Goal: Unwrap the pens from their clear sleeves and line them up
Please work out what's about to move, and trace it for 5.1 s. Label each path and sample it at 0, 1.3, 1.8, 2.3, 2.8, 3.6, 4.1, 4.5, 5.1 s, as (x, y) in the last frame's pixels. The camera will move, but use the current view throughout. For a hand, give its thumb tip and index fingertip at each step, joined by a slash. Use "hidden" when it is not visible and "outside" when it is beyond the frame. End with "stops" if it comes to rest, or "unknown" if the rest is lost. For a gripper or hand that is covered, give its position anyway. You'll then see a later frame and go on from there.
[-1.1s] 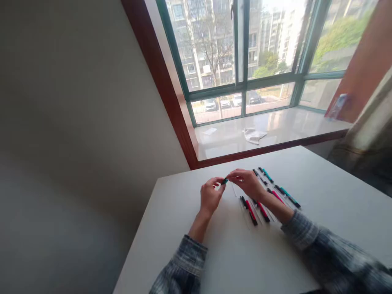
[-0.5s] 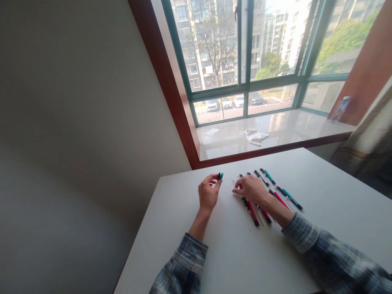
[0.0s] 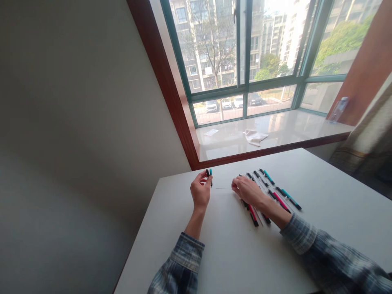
teal pen barrel: (211, 176) (221, 179) (220, 179) (218, 182) (219, 183) (224, 185) (219, 183) (219, 184) (205, 193)
black pen grip section: (207, 173) (216, 174) (217, 175) (218, 180) (220, 182) (226, 182) (241, 165) (247, 153) (232, 177)
thin pen refill: (225, 189) (215, 167) (219, 167) (226, 174) (229, 174) (233, 179) (226, 173) (227, 174) (218, 186)
left hand: (211, 175)/(209, 171) (223, 177)/(221, 174) (222, 178)/(221, 176) (220, 183)/(221, 179) (221, 184)/(222, 181) (227, 184)/(229, 182) (220, 183)/(222, 180) (220, 185)/(222, 182) (206, 195)/(210, 191)
right hand: (234, 187)/(234, 190) (235, 180)/(232, 182) (235, 183)/(234, 186) (234, 171)/(233, 170) (236, 170)/(235, 167) (227, 184)/(227, 180) (242, 164)/(240, 161) (247, 154)/(245, 153) (237, 177)/(238, 175)

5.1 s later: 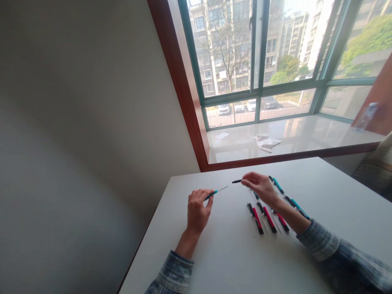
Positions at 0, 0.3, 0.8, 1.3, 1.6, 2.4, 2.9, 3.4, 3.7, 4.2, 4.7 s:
teal pen barrel: (211, 194) (212, 194) (212, 195) (216, 198) (218, 199) stops
black pen grip section: (237, 181) (237, 182) (235, 185) (231, 191) (230, 193) (230, 195) (231, 196) stops
left hand: (212, 196)/(215, 193) (213, 195)/(216, 192) (213, 196)/(217, 193) (217, 199)/(221, 196) (219, 200)/(223, 198) stops
right hand: (242, 181)/(243, 180) (242, 183)/(241, 179) (240, 185)/(239, 182) (237, 191)/(235, 188) (235, 194)/(233, 191) (235, 196)/(233, 193) (234, 197)/(234, 196) (234, 198)/(236, 198) (234, 198)/(236, 198) (235, 199)/(236, 198) (235, 198)/(237, 202)

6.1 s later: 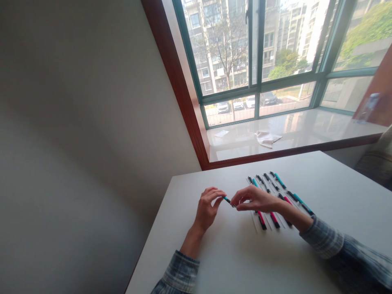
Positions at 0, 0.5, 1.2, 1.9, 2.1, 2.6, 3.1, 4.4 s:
teal pen barrel: (227, 199) (226, 191) (212, 196) (211, 196) (215, 183) stops
left hand: (224, 198)/(228, 197) (206, 190)/(208, 183) (200, 194)/(205, 188) (202, 194)/(207, 190) (202, 194)/(208, 191) (205, 193)/(211, 189) (205, 193)/(211, 189) (238, 181)/(235, 179)
right hand: (237, 210)/(232, 208) (234, 207)/(230, 206) (214, 215)/(213, 215) (214, 213)/(213, 214) (223, 199)/(216, 194) (255, 187)/(245, 173) (254, 187)/(245, 176) (239, 189)/(232, 177)

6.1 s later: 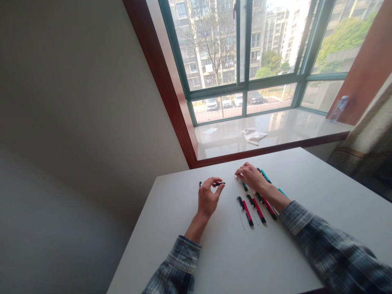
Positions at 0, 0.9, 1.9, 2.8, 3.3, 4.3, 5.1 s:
black pen grip section: (218, 184) (218, 180) (219, 180) (220, 176) stops
left hand: (224, 184)/(223, 182) (223, 181)/(220, 180) (223, 181)/(221, 180) (214, 174)/(217, 180) (216, 175)/(218, 181) (222, 179)/(220, 176) (223, 180)/(222, 176)

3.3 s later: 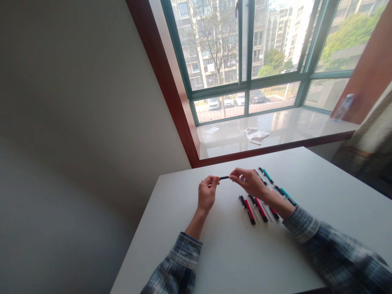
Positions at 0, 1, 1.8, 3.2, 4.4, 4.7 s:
teal pen barrel: (246, 184) (246, 184) (244, 180) (227, 183) (226, 185) (224, 185)
left hand: (219, 177)/(221, 182) (225, 181)/(223, 177) (226, 181)/(224, 177) stops
right hand: (230, 177)/(231, 179) (237, 175)/(235, 174) (243, 181)/(242, 177) (226, 184)/(227, 180) (243, 179)/(244, 182) (240, 175)/(239, 176)

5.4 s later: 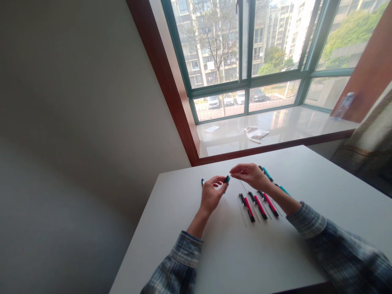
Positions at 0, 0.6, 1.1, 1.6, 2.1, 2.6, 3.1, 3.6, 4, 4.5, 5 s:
thin pen refill: (243, 186) (241, 180) (234, 182) (237, 163) (233, 166) (225, 167) (229, 169) (232, 173) stops
right hand: (232, 175)/(230, 174) (241, 179)/(245, 180) (242, 178)/(242, 181) (236, 168)/(235, 168) (231, 175)/(229, 175) (242, 174)/(239, 173) (240, 178)/(238, 180) (239, 164)/(238, 163) (239, 164)/(240, 161) (237, 167)/(237, 163) (230, 183)/(229, 180)

